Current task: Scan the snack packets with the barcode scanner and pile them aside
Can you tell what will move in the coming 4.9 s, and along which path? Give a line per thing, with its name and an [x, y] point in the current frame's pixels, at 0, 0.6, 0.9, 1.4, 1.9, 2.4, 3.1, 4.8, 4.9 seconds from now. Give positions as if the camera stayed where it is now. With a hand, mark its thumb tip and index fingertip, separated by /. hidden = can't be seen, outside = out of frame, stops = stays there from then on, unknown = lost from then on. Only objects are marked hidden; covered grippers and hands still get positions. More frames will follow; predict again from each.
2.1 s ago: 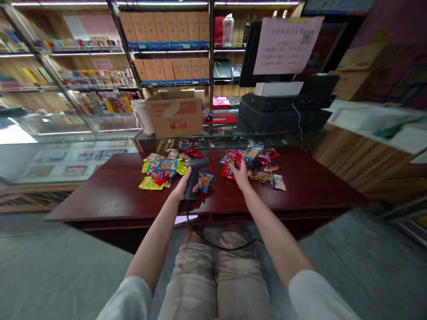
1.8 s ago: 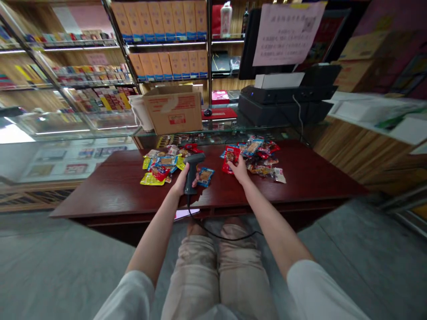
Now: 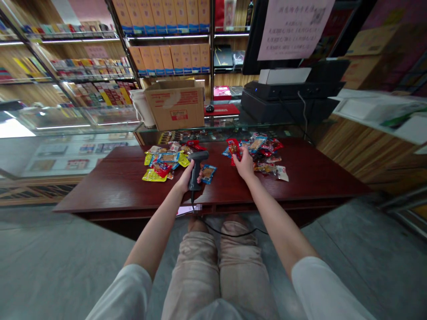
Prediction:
black barcode scanner: [196, 167] [205, 164] [209, 162] [189, 163] [192, 165] [197, 169] [159, 150] [184, 150] [192, 151]
small red snack packet: [234, 149] [247, 146] [246, 148] [246, 148] [246, 148] [246, 148] [246, 148] hidden hidden
blue-edged snack packet: [207, 173] [207, 173] [207, 173] [218, 164] [229, 144] [227, 146] [250, 125] hidden hidden
left hand: [193, 158]/[203, 167] [206, 152]/[211, 162] [207, 150]/[214, 159] [186, 153]/[196, 161] [189, 157]/[199, 165] [195, 160]/[203, 170] [166, 145]/[167, 151] [186, 146]/[193, 152] [194, 146]/[200, 152]
right hand: [234, 155]/[237, 147] [244, 147]/[239, 146] [229, 163]/[225, 160] [214, 172]/[223, 161] [232, 151]/[237, 149] [228, 152]/[233, 150] [253, 135]/[258, 130] [225, 142]/[224, 146] [229, 141]/[226, 148]

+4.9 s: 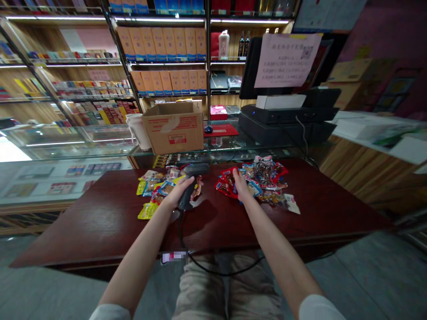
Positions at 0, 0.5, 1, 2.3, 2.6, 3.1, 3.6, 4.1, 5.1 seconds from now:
black barcode scanner: [191, 181] [205, 185] [205, 185] [165, 180] [165, 180] [165, 180] [171, 180] [180, 181] [190, 180]
large red snack packet: [227, 184] hidden hidden [216, 189] stops
clear snack packet with white top: hidden hidden hidden [185, 173] [190, 175] [202, 171] [216, 167] [208, 172] [226, 171]
left hand: [193, 177]/[200, 182] [208, 181]/[212, 184] [206, 180]/[212, 184] [165, 171]/[173, 180] [163, 171]/[175, 178] [165, 171]/[176, 178] [171, 174]/[182, 178] [181, 178]/[189, 182] [189, 171]/[196, 176]

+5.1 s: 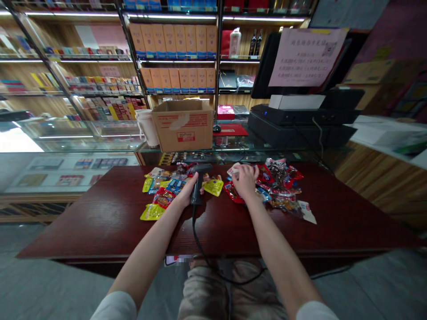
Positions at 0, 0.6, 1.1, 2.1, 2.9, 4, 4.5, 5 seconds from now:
black barcode scanner: [198, 180] [181, 179] [192, 184] [174, 176] [177, 178] [175, 181] [183, 177] [175, 178]
clear snack packet with white top: [237, 172] [228, 176] stops
yellow snack packet: [213, 187] [214, 178] [217, 178] [239, 170] stops
clear packet of brown snack: hidden hidden hidden [206, 179] [218, 165] [255, 166] stops
blue-edged snack packet: hidden hidden hidden [191, 191] [191, 191] [191, 191] [191, 191] [208, 180]
left hand: [197, 171]/[205, 177] [180, 169]/[192, 177] [193, 177]/[201, 182] [171, 166]/[182, 173] [177, 168]/[188, 174] [178, 171]/[183, 179] [183, 166]/[190, 173] [173, 166]/[184, 174]
right hand: [233, 173]/[233, 169] [223, 179]/[224, 178] [222, 177]/[226, 176] [222, 177]/[221, 167] [225, 166]/[226, 169] [260, 167]/[257, 164] [208, 184]/[210, 178] [212, 186]/[214, 176]

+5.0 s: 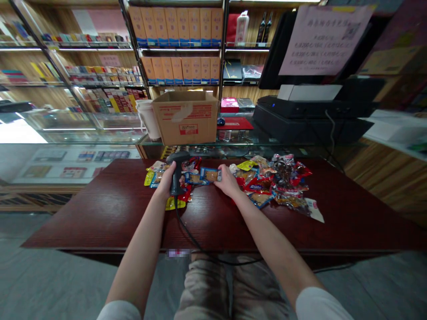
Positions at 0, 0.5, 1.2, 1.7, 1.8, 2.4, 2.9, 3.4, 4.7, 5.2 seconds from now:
black barcode scanner: [177, 172] [191, 177] [184, 174] [184, 172] [183, 172] [180, 171] [184, 173] [195, 179] [173, 171] [180, 172]
blue-edged snack packet: [211, 175] [219, 164] [229, 161] [243, 164] [246, 165] [246, 165] [246, 165] [246, 165] hidden hidden
blue-edged snack packet: [195, 178] [195, 178] [195, 178] [195, 178] [195, 178] [214, 181] [224, 169] [217, 171] [258, 167] [258, 167]
red snack packet with clear window: hidden hidden hidden hidden hidden [192, 184] [192, 184] hidden [195, 181] [225, 159]
left hand: [175, 160]/[187, 168] [193, 169]/[201, 174] [185, 165]/[193, 173] [183, 162]/[189, 172] unknown
right hand: [215, 181]/[217, 170] [221, 169]/[224, 162] [232, 164]/[234, 153] [236, 164]/[235, 156] [219, 171]/[218, 162] [209, 182]/[219, 168] [218, 171]/[227, 160] [212, 174]/[222, 158] [205, 183]/[208, 180] [225, 165]/[230, 164]

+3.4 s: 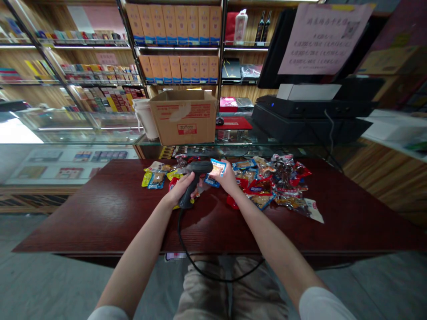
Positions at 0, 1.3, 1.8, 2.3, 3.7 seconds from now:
black barcode scanner: [193, 180] [171, 172] [179, 173] [184, 174] [172, 172]
blue-edged snack packet: [216, 172] [257, 168] [257, 168] [257, 168] hidden
red snack packet with clear window: hidden [194, 181] [224, 160] [218, 160] [251, 166]
left hand: [194, 172]/[203, 178] [165, 158]/[181, 165] [175, 161]/[189, 171] [182, 163]/[191, 171] [169, 162]/[179, 168]
right hand: [211, 175]/[221, 158] [204, 184]/[207, 181] [224, 165]/[229, 164] [224, 167]/[230, 165] [210, 184]/[212, 183]

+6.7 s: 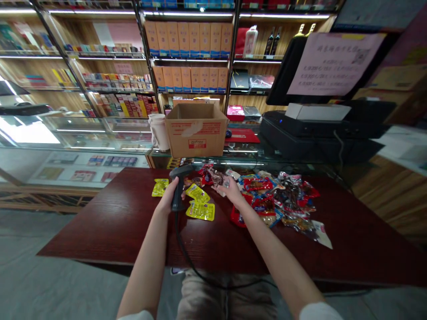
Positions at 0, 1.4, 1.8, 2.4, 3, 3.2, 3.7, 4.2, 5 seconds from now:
black barcode scanner: [179, 184] [200, 201] [182, 196] [174, 194] [181, 199] [179, 199] [184, 200] [186, 200] [174, 198]
clear packet of dark snack: [219, 180] [262, 188] [253, 188] hidden hidden hidden hidden hidden hidden
shiny red snack packet: [207, 175] [207, 175] [207, 175] [206, 176] [219, 183] [225, 185] [219, 191] [216, 191] [252, 186]
left hand: [180, 176]/[187, 180] [205, 191]/[210, 197] [182, 185]/[190, 190] [173, 184]/[182, 189] [180, 190]/[190, 194] [179, 189]/[190, 194] [183, 191]/[193, 196] [186, 191]/[194, 197] [172, 186]/[184, 191]
right hand: [216, 185]/[222, 181] [254, 188]/[265, 177] [248, 185]/[248, 178] [206, 184]/[212, 178] [219, 192]/[220, 185] [228, 191]/[220, 186] [219, 191]/[218, 195] [217, 194]/[216, 192] [213, 196]/[216, 189]

